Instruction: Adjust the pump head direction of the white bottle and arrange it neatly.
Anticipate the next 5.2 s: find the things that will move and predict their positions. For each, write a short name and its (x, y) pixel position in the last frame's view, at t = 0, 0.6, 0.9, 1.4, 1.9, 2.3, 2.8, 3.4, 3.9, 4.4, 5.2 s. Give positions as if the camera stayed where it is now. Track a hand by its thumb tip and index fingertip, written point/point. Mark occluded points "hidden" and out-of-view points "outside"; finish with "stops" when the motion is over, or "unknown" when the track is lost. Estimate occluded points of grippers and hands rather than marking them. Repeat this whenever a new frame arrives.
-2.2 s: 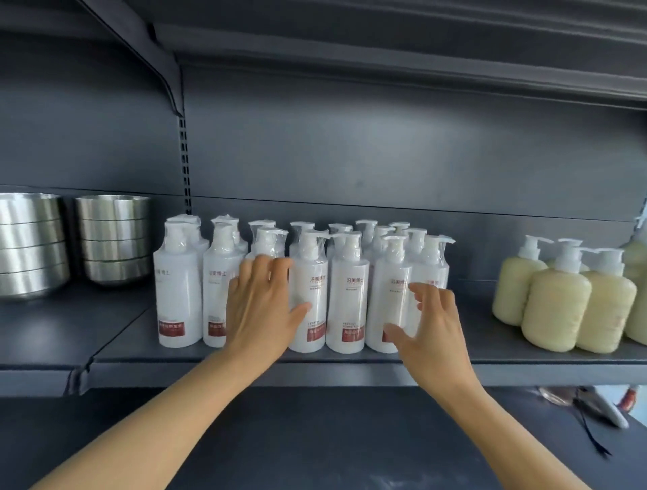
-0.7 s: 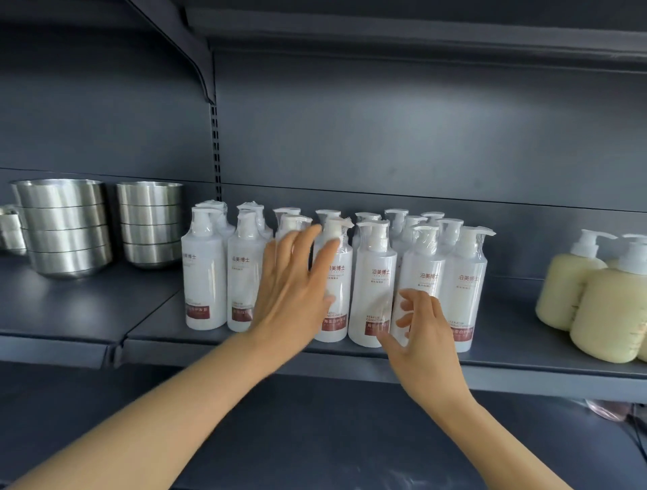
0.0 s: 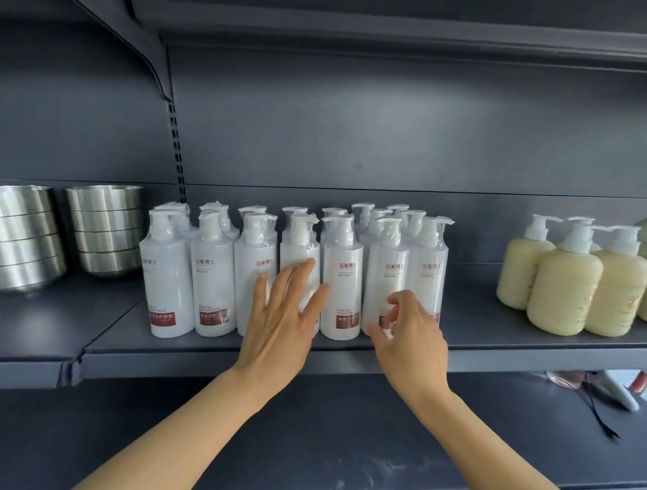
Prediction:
left hand: (297, 336)/(318, 284) (337, 332)/(389, 297) (336, 331)/(387, 296) (329, 339)/(388, 296) (270, 375)/(316, 311) (237, 365)/(260, 309) (228, 357)/(256, 309) (208, 375)/(228, 322) (184, 329)/(207, 276) (176, 326)/(206, 272) (168, 357)/(194, 300)
right hand: (371, 315)/(390, 294) (413, 320)/(433, 298) (416, 320)/(433, 300) (427, 332)/(443, 300) (380, 331)/(396, 292) (329, 350)/(349, 313) (307, 334)/(306, 312) (288, 316)/(297, 307) (256, 215)/(256, 197) (254, 210)/(267, 212) (263, 213)/(269, 224)

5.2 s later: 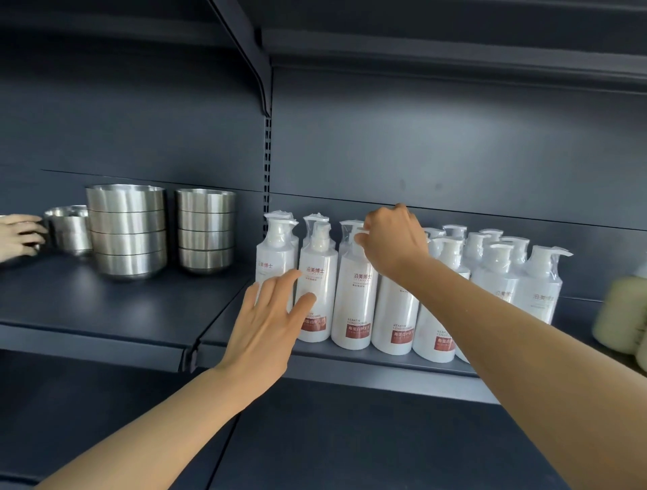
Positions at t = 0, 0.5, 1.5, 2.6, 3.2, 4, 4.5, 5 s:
white pump bottle with red label: (275, 271) (275, 271) (276, 283) stops
white pump bottle with red label: (316, 286) (316, 286) (318, 288) (298, 285) stops
white pump bottle with red label: (536, 299) (536, 299) (536, 299) (536, 299) (527, 312) stops
left hand: (272, 357)/(300, 305) (272, 321)/(271, 269) (284, 316)/(263, 281) (355, 343)/(374, 290) (382, 355)/(399, 294) (429, 364)/(450, 314) (446, 349)/(489, 325) (469, 382)/(495, 355)
right hand: (370, 229)/(381, 240) (319, 218)/(324, 202) (323, 220)/(329, 238) (490, 285)/(494, 245) (498, 357)/(543, 308) (501, 354)/(530, 316) (514, 355)/(532, 320) (581, 382)/(599, 339)

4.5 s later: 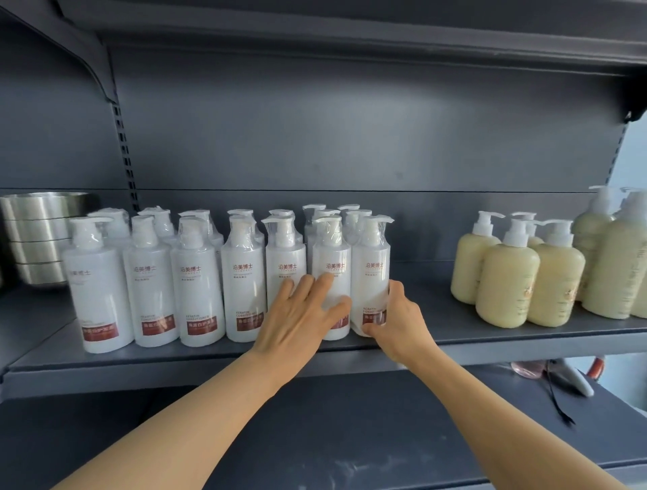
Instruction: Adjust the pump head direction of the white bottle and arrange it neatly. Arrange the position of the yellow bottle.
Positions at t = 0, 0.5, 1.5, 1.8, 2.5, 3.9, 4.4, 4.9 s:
bunch of four squat yellow pump bottles: (517, 277) (517, 277) (517, 277) (517, 277) (517, 281) (509, 281) (485, 282) (470, 282)
left hand: (296, 329)/(333, 299) (310, 358)/(332, 328) (521, 325)/(499, 277) (521, 313)/(484, 263) (521, 314)/(492, 246) (516, 244)/(506, 226) (488, 243)/(483, 225) (469, 242)/(465, 223)
right hand: (363, 324)/(381, 288) (402, 340)/(423, 296) (578, 325)/(588, 276) (559, 317)/(566, 258) (560, 317)/(540, 249) unknown

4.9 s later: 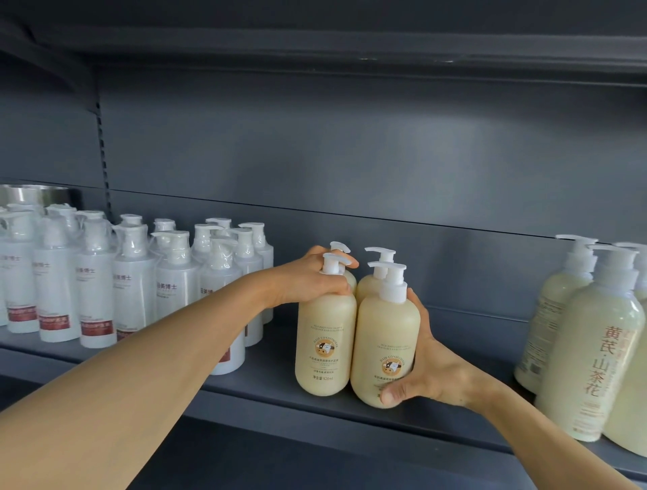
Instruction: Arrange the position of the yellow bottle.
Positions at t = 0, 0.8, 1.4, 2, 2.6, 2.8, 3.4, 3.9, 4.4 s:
bunch of four squat yellow pump bottles: (357, 334) (358, 333) (357, 332) (354, 331) (343, 330) stops
left hand: (352, 284)/(365, 260) (334, 390)/(322, 318) (331, 387)/(326, 311) (308, 387)/(303, 333) (427, 385)/(421, 337) (504, 407)/(492, 354) (610, 414)/(554, 363) (600, 417)/(565, 334) (602, 385)/(564, 281)
right hand: (372, 425)/(396, 301) (377, 403)/(386, 347) (375, 398)/(384, 348) (385, 404)/(392, 363) (488, 443)/(492, 391) (579, 444)/(577, 403) (641, 433)/outside (643, 444)/(631, 336) (641, 447)/(623, 332)

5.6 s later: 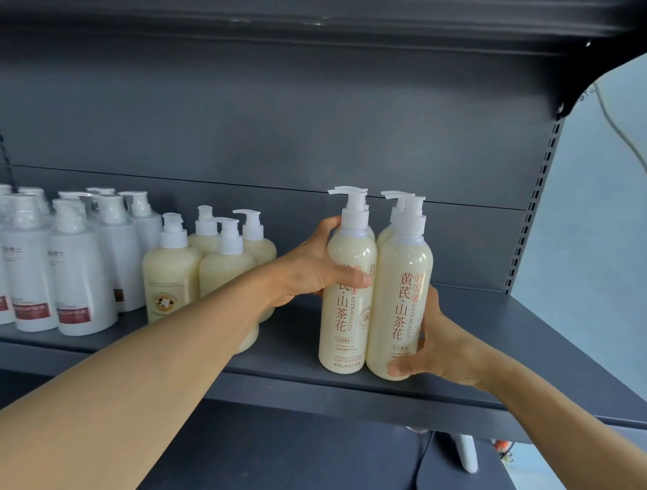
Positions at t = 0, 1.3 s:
left hand: (367, 280)/(356, 226) (334, 350)/(335, 292)
right hand: (387, 371)/(398, 277) (387, 385)/(402, 339)

